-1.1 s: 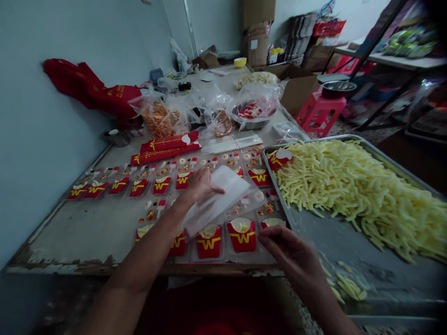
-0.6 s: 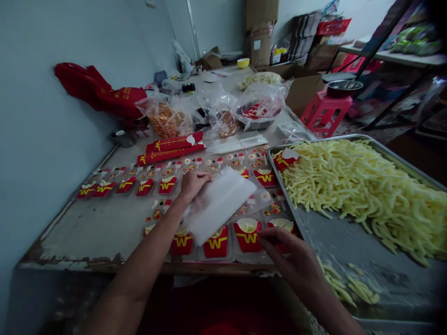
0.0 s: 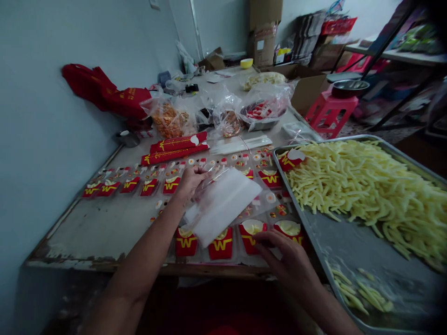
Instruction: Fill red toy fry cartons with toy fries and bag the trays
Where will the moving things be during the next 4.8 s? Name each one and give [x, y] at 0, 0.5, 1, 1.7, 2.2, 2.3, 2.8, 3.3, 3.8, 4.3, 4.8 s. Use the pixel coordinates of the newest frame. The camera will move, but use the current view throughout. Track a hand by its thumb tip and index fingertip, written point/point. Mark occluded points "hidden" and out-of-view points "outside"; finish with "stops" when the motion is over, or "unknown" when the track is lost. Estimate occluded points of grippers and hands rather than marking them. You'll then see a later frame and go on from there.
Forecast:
clear plastic bag: [215, 188] [193, 187] [104, 276] [32, 308] [47, 281] [43, 284] [28, 289] [18, 323] [53, 314] [61, 254] [61, 257]
clear toy tray with red fry carton: [94, 185] [94, 185] [94, 185] [94, 185] [96, 189] [93, 191] [51, 222] [76, 228] [112, 234] [103, 234] [110, 231]
left hand: [213, 173]/[206, 174] [201, 175]/[190, 170] [124, 280]/[121, 252] [50, 269]/[54, 277] [42, 267]/[37, 279] [39, 269]/[30, 283] [34, 281]/[28, 291] [20, 276]/[41, 290] [64, 270]/[78, 280] [73, 233]/[79, 226] [88, 240]/[94, 241]
right hand: [259, 245]/[254, 240] [255, 245]/[250, 242] [131, 263]/[114, 241] [88, 195]/[88, 194] [95, 190]/[95, 185] [84, 191]/[92, 185] [66, 230]/[18, 223] [92, 232]/[47, 229] [123, 240]/[88, 241] [96, 252]/[99, 226] [130, 241]/[128, 217]

